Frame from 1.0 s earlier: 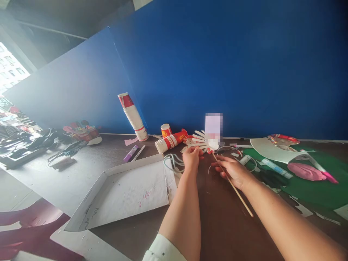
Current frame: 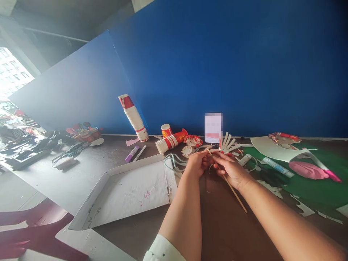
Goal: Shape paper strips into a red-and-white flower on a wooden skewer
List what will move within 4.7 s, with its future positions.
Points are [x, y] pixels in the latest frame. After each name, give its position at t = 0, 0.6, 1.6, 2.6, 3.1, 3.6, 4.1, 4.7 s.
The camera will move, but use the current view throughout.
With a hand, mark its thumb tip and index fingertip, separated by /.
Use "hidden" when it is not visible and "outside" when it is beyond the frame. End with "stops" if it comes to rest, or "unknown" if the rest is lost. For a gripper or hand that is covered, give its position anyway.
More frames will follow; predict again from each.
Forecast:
wooden skewer: [227, 181] [230, 183] [232, 187] [232, 191] [232, 190] [231, 188] [228, 189] [227, 188]
left hand: [209, 150]/[209, 153] [211, 154]/[211, 154] [211, 153]/[209, 155] [211, 156]/[207, 157] [210, 157]/[209, 157] [210, 156]/[208, 156] stops
right hand: [212, 156]/[210, 151] [213, 157]/[211, 150] [211, 159]/[208, 153] [210, 163]/[204, 159] [210, 162]/[205, 158] [210, 161]/[206, 156] stops

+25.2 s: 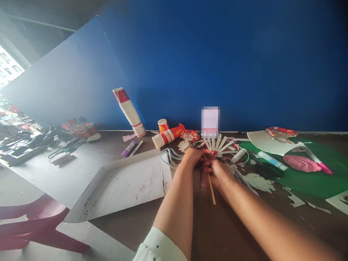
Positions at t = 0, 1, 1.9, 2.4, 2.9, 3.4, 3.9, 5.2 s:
wooden skewer: [210, 179] [209, 181] [211, 180] [212, 180] [212, 180] [212, 179] [216, 172] [234, 169]
left hand: [206, 153]/[205, 156] [206, 153]/[204, 154] [207, 150]/[203, 153] [204, 150]/[204, 152] [204, 151]/[203, 151] [206, 152]/[203, 153] [207, 146]/[204, 153] [198, 148]/[198, 147]

